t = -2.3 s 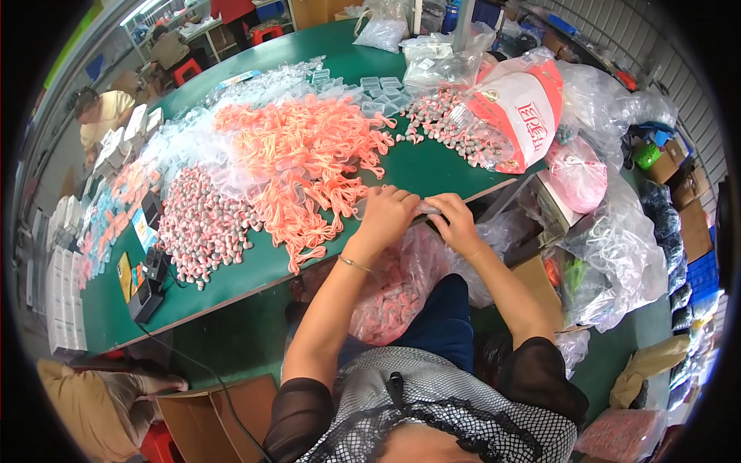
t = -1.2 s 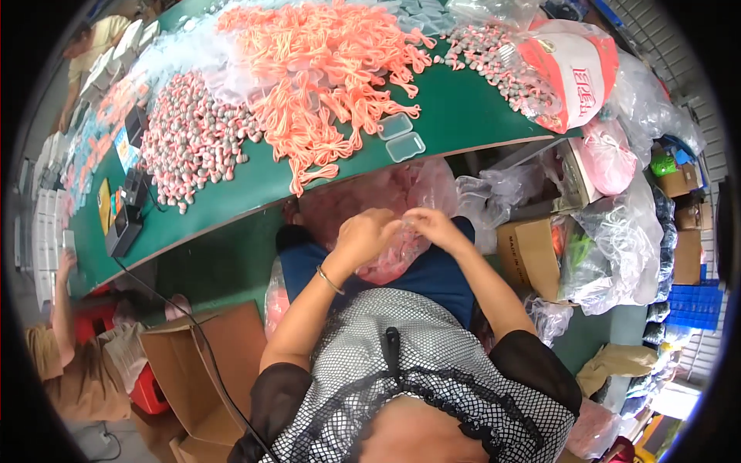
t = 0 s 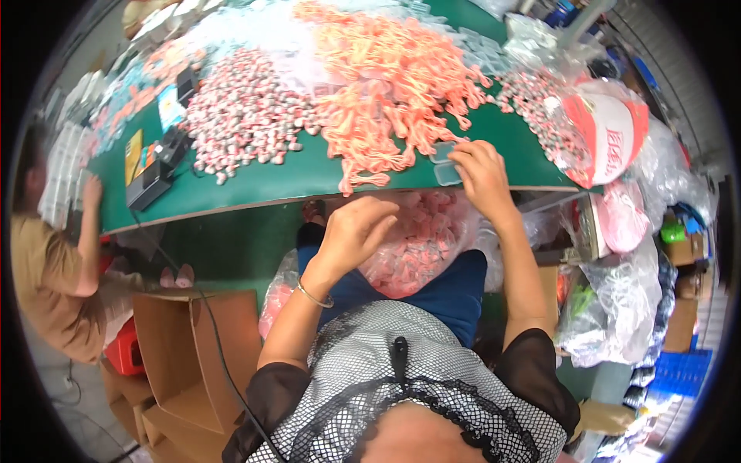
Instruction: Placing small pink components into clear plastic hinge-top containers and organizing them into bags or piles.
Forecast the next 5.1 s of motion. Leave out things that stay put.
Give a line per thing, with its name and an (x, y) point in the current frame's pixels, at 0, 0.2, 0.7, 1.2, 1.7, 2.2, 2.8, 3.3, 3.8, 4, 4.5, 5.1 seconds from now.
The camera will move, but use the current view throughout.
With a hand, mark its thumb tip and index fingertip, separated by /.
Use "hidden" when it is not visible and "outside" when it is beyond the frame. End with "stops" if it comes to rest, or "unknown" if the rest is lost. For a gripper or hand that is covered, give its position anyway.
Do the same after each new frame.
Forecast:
clear hinged plastic case: (447, 163) (451, 171) (486, 166) (491, 169) (478, 163) (478, 163) (476, 162) (481, 168) stops
coiled orange cord: hidden hidden hidden (457, 114) (457, 114) (457, 114) (457, 114) (459, 117) (487, 147) (479, 160) (477, 170) (478, 169)
pink and gray earplug: hidden hidden hidden hidden (509, 112) (503, 140) (492, 160) (481, 179) stops
left hand: (391, 220)/(394, 208) (314, 170)/(311, 160) (297, 151)/(295, 147) (303, 148)/(303, 142) (457, 180)/(460, 173) (470, 177)/(472, 171) (475, 183)/(474, 169) (476, 192)/(474, 172) (474, 190)/(472, 169) (474, 192)/(471, 168) (473, 191)/(470, 162) (475, 190)/(469, 152)
right hand: (460, 171)/(456, 158) (460, 175)/(461, 165) (491, 169)/(493, 162) (500, 172)/(499, 162) (509, 122)/(509, 115) (503, 146)/(500, 137) (485, 177)/(484, 171) (459, 125)/(467, 119) (494, 152)/(493, 151) (489, 165)/(490, 159) (492, 174)/(489, 168) (489, 160)/(492, 151)

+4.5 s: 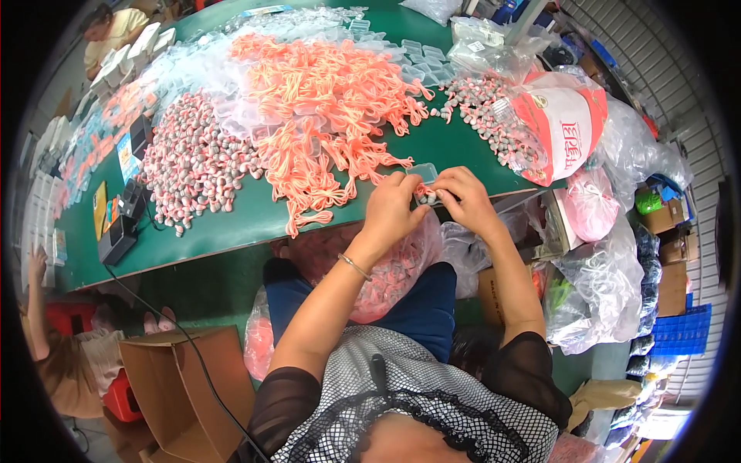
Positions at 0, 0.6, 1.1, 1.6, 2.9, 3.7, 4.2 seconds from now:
clear hinged plastic case: (425, 185) (428, 187) (425, 191) (426, 191) (432, 194) (400, 252) hidden
left hand: (424, 210)/(418, 182) (426, 209)/(415, 172) (415, 196)/(408, 186) (418, 201)/(413, 196) (418, 200)/(423, 184) (395, 260)/(391, 246) (368, 281)/(370, 276)
right hand: (442, 190)/(438, 185) (438, 176)/(439, 166) (438, 197)/(443, 189) (436, 200)/(440, 192) (431, 206)/(435, 194) (404, 201)/(400, 187) (390, 143)/(386, 134)

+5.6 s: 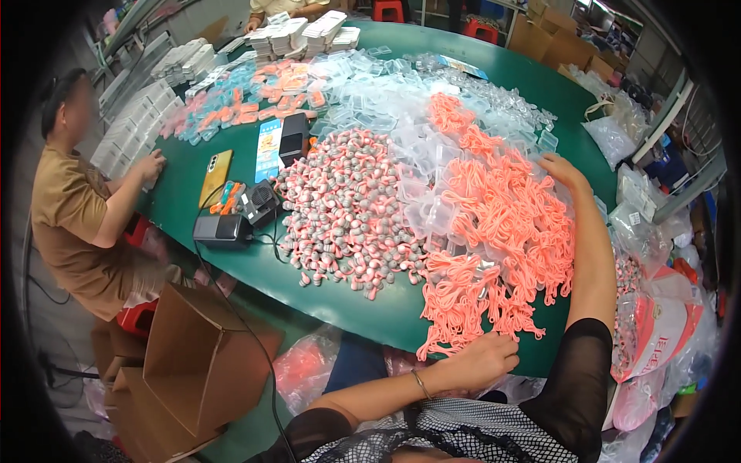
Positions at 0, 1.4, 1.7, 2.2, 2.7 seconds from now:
empty clear hinged case: hidden (597, 260) (566, 313) (543, 332) (525, 352)
empty clear hinged case: hidden hidden (581, 312) (564, 327) (572, 342)
left hand: (509, 370)/(512, 363) (507, 351)/(514, 343) (508, 354)/(512, 346) (510, 343)/(514, 342) (491, 362)/(502, 363)
right hand: (538, 163)/(541, 160) (597, 271)/(607, 264) (578, 321)/(584, 318) (564, 325)/(571, 320) (541, 339)/(542, 333)

